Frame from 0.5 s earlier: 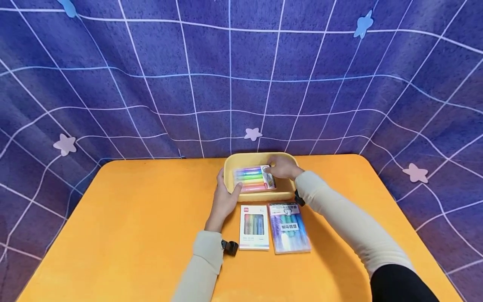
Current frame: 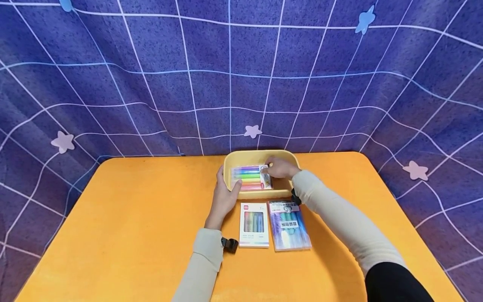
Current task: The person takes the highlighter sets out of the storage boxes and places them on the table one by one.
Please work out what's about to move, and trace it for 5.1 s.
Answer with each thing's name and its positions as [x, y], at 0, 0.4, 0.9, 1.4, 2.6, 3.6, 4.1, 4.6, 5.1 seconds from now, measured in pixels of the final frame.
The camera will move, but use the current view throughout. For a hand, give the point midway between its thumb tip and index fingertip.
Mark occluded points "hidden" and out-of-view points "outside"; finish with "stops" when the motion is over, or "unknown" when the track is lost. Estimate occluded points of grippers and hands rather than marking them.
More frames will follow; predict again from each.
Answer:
clear pack of rainbow highlighters: [251, 178] [251, 178] [252, 178] [252, 178] [270, 170] [288, 176] [296, 185] [308, 196] [317, 201]
right hand: [258, 168] [259, 171] [262, 168] [263, 167] [282, 162] [305, 178] [314, 189] [327, 203] [335, 211]

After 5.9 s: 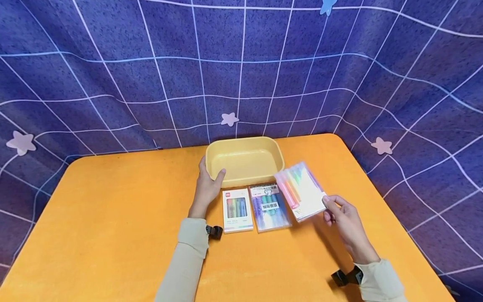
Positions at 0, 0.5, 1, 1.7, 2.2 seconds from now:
right hand: [317, 201] [320, 205] [315, 205] [312, 208] [314, 211]

